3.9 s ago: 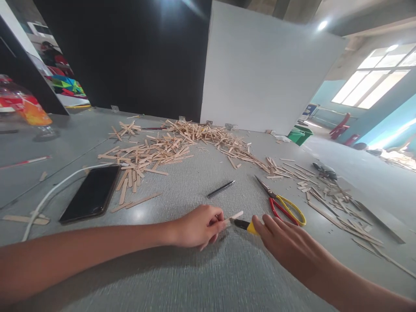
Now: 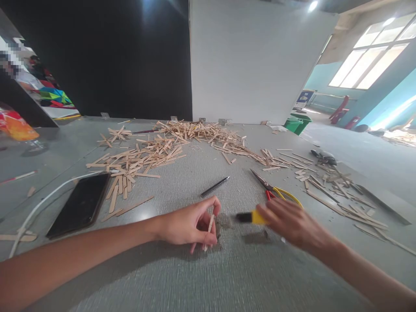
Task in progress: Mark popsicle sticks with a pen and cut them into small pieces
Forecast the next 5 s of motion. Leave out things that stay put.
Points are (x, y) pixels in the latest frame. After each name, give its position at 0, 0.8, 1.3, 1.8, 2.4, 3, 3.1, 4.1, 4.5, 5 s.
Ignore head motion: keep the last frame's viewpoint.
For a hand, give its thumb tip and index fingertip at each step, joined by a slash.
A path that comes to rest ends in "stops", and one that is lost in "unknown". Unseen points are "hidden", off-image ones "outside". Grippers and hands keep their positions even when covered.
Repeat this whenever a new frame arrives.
yellow utility knife: (257, 218) (256, 227) (252, 230) (253, 233) (251, 235) (251, 236) (250, 235) (247, 229) (246, 226) (245, 224)
wooden popsicle stick: (210, 228) (217, 219) (221, 226) (222, 229) (222, 229) (221, 228) (222, 228) (219, 227) stops
left hand: (225, 246)/(217, 220) (226, 225)/(227, 221) (222, 223)/(217, 225) (223, 230)/(215, 242) (222, 228)/(215, 241) (223, 229)/(215, 241) (221, 229)/(214, 242) (220, 233)/(210, 242) (219, 230)/(211, 242) (219, 229)/(211, 242)
right hand: (267, 214)/(260, 209) (264, 233)/(251, 219) (260, 237)/(246, 221) (261, 239)/(247, 225) (261, 241)/(247, 226) (262, 240)/(248, 226) (264, 239)/(250, 230) (254, 231)/(256, 236) (255, 225)/(256, 230) (256, 224)/(255, 230)

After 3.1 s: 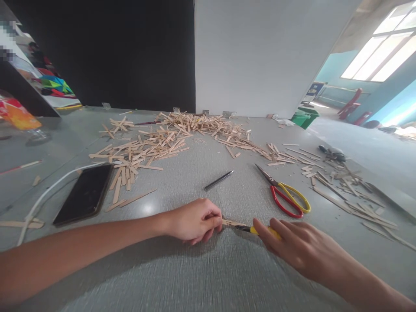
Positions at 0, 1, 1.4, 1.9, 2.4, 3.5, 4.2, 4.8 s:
yellow utility knife: (255, 231) (251, 224) (250, 221) (249, 219) (238, 224) (237, 222) (247, 235) (247, 236)
wooden popsicle stick: (226, 223) (222, 222) (224, 220) (224, 220) (224, 219) (223, 218) (220, 229) (218, 232)
left hand: (225, 223)/(217, 235) (223, 227)/(213, 236) (223, 224)/(214, 236) (223, 223)/(214, 236) (225, 225)/(215, 236) (226, 223)/(214, 235) (231, 246)/(238, 215) (227, 254)/(224, 222)
right hand: (269, 235)/(255, 225) (259, 227)/(260, 232) (259, 221)/(261, 226) (261, 220)/(260, 225) (266, 227)/(260, 235) (264, 228)/(259, 236) (260, 237)/(250, 224) (261, 236)/(252, 229)

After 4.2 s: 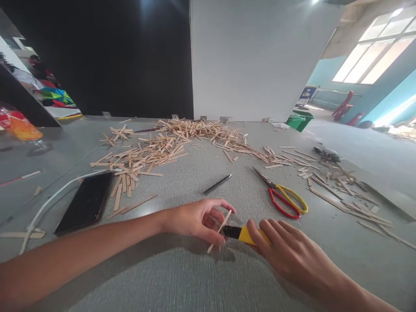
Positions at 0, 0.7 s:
left hand: (230, 247)/(237, 217) (227, 254)/(224, 224)

